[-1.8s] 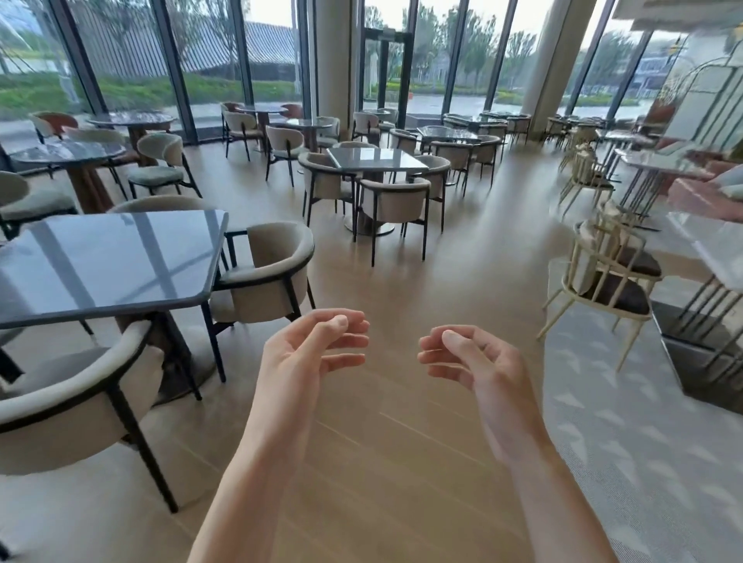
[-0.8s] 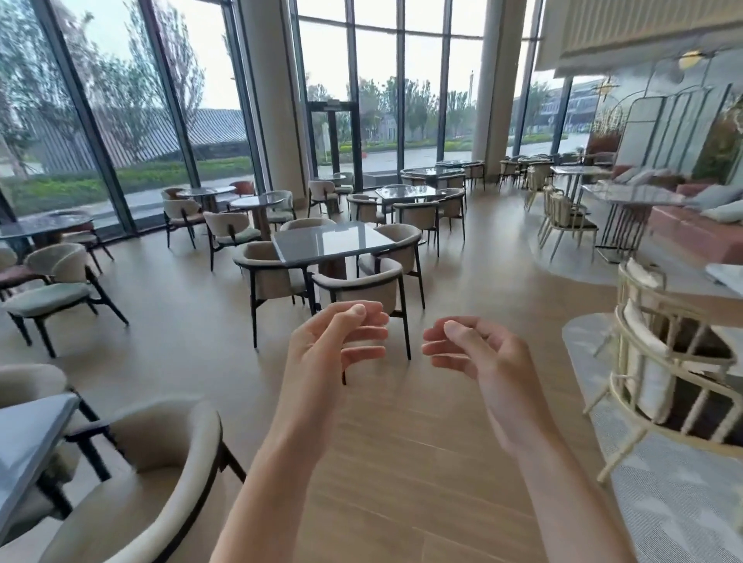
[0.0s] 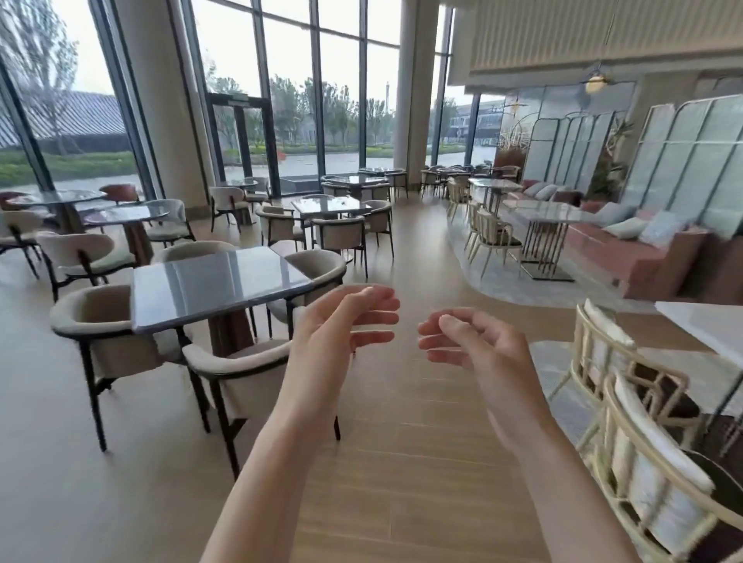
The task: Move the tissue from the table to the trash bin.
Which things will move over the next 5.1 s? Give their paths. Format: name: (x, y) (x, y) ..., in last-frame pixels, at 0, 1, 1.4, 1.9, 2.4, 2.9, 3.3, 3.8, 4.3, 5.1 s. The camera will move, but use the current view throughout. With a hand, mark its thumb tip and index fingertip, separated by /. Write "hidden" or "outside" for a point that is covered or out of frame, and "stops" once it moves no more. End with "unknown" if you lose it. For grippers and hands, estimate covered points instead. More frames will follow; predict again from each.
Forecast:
left hand: (368, 295)/(394, 300) (268, 187)/(279, 187) (305, 158)/(307, 159) (331, 159)/(336, 158) (362, 161)/(366, 161) (396, 161)/(400, 162) (393, 163)/(397, 163) (374, 169)/(377, 169) (373, 170)/(376, 170) (357, 179)/(359, 179)
right hand: (445, 319)/(430, 322) (291, 193)/(285, 194) (318, 164)/(314, 164) (341, 159)/(338, 159) (371, 162)/(369, 162) (404, 163)/(402, 162) (407, 166)/(405, 165) (394, 169)/(392, 169) (388, 171)/(386, 171) (365, 180)/(364, 180)

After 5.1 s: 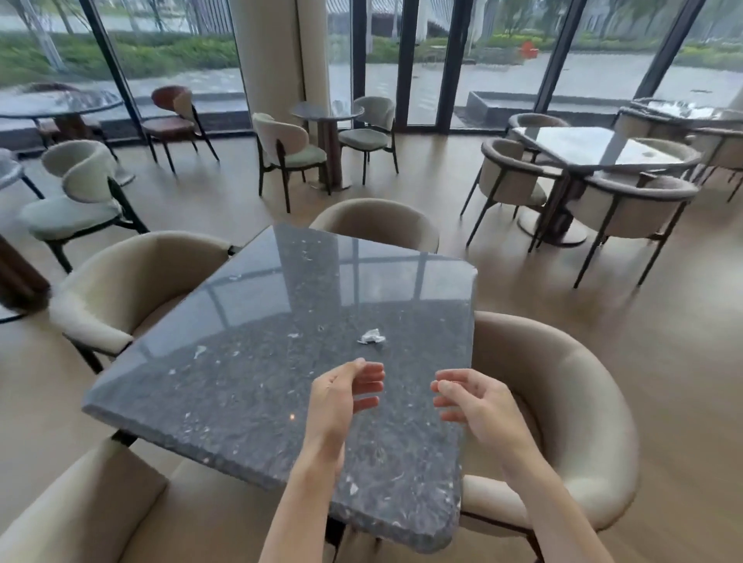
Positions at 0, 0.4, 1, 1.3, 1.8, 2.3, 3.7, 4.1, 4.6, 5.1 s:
small crumpled white tissue: (371, 337) (371, 337) (369, 338) (375, 346) (348, 315) (231, 467) hidden hidden hidden hidden
left hand: (359, 364)/(383, 374) (372, 326)/(379, 326) (369, 339)/(375, 332) (378, 344)/(387, 338) (351, 318)/(358, 314) (227, 472)/(227, 472) unknown
right hand: (440, 387)/(435, 382) (388, 342)/(388, 329) (371, 341)/(370, 333) (377, 346)/(373, 352) (348, 308)/(356, 322) (239, 463)/(228, 472) unknown

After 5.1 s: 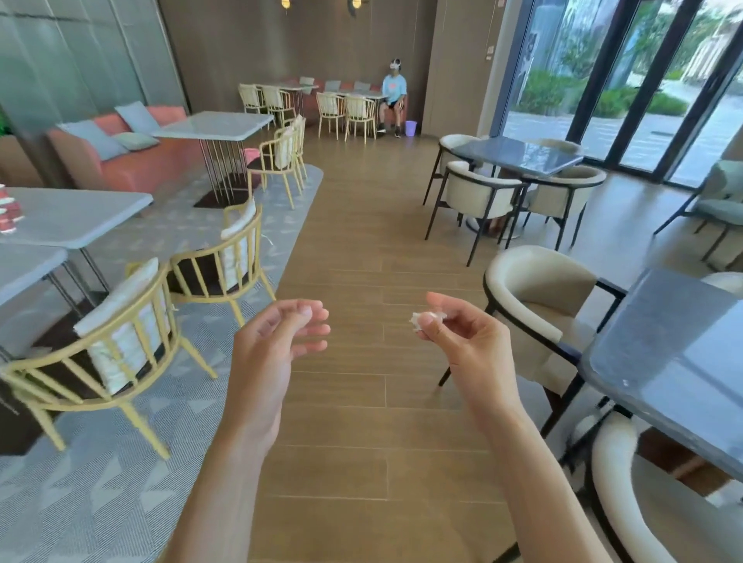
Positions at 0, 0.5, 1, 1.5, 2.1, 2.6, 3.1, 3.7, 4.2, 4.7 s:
small crumpled white tissue: (423, 319) (356, 206) (371, 168) (368, 135) (353, 113) (365, 101) (363, 97) (362, 94) (356, 86) (349, 84)
left hand: (303, 313)/(321, 313) (299, 195)/(308, 194) (332, 159)/(338, 161) (339, 127)/(344, 127) (330, 107)/(333, 106) (347, 94)/(351, 94) (346, 92)/(350, 92) (346, 91)/(348, 91) (343, 85)/(345, 84) (338, 80)/(340, 80)
right hand: (426, 315)/(427, 300) (357, 204)/(358, 199) (372, 167)/(373, 164) (369, 134)/(369, 132) (354, 113)/(354, 111) (366, 100)/(366, 99) (363, 97)/(363, 96) (363, 94)/(363, 93) (356, 86)/(356, 84) (350, 84)/(349, 83)

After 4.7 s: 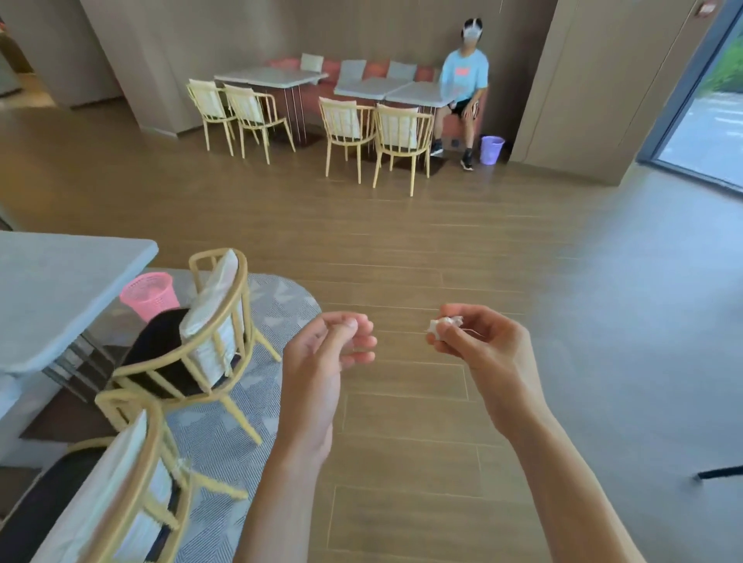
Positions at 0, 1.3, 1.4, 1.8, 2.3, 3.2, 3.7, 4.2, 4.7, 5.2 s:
small crumpled white tissue: (442, 325) (331, 155) (322, 144) (284, 137) (222, 130) (111, 167) (128, 225) (159, 273) (158, 290) (158, 290)
left hand: (349, 327)/(366, 326) (298, 126)/(304, 126) (289, 116)/(295, 116) (260, 112)/(265, 108) (208, 97)/(210, 100) (102, 126)/(100, 128) (104, 185)/(106, 188) (141, 244)/(140, 248) (137, 245)/(134, 248) (95, 187)/(89, 187)
right hand: (444, 326)/(442, 316) (325, 126)/(323, 126) (315, 117)/(313, 117) (279, 109)/(277, 108) (221, 101)/(217, 96) (103, 130)/(101, 130) (106, 187)/(105, 191) (138, 248)/(140, 249) (129, 246)/(130, 251) (76, 188)/(75, 187)

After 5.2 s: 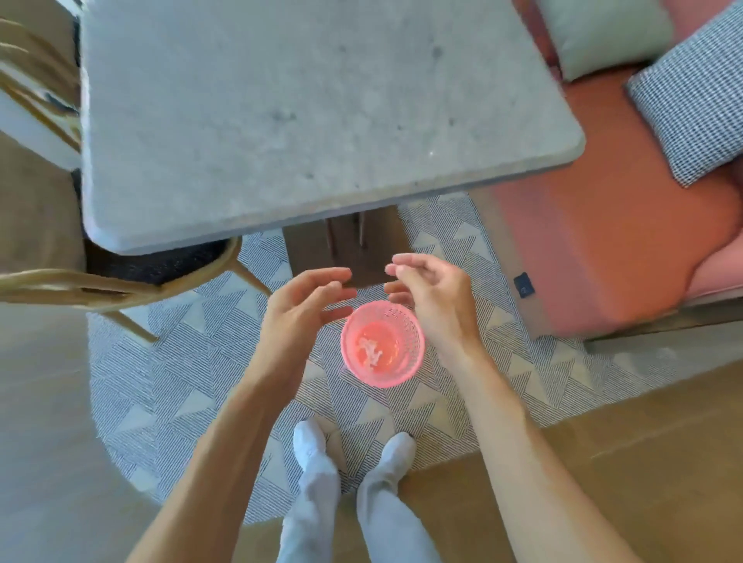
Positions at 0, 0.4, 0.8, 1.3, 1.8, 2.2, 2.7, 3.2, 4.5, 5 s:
left hand: (333, 290)/(349, 281) outside unknown
right hand: (398, 269)/(391, 263) (159, 243)/(106, 243) unknown

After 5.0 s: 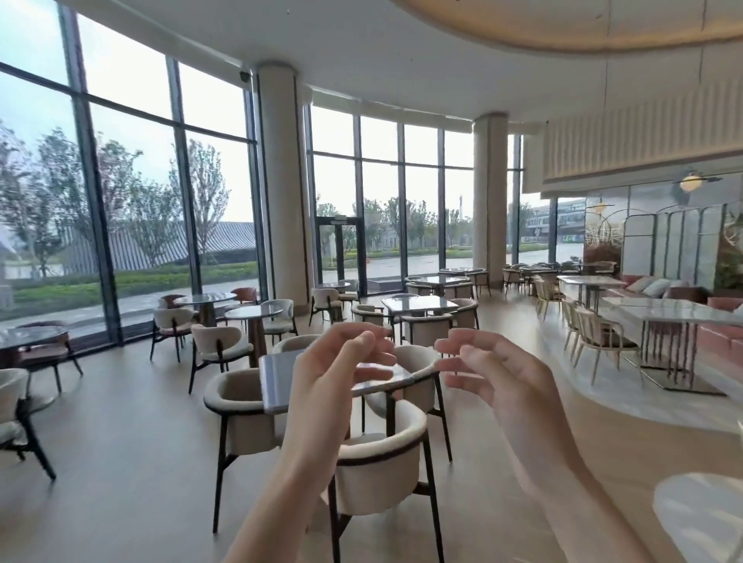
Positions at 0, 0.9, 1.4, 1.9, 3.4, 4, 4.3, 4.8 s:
left hand: (367, 336)/(389, 337) (413, 270)/(422, 268) (469, 256)/(473, 255) (514, 259)/(517, 259) (515, 257)/(517, 257) (554, 258)/(557, 257) (604, 258)/(606, 257) (642, 264)/(644, 264)
right hand: (463, 353)/(446, 343) (445, 274)/(442, 270) (489, 262)/(487, 258) (538, 260)/(536, 257) (530, 257)/(529, 256) (568, 257)/(568, 256) (617, 256)/(616, 255) (660, 263)/(660, 263)

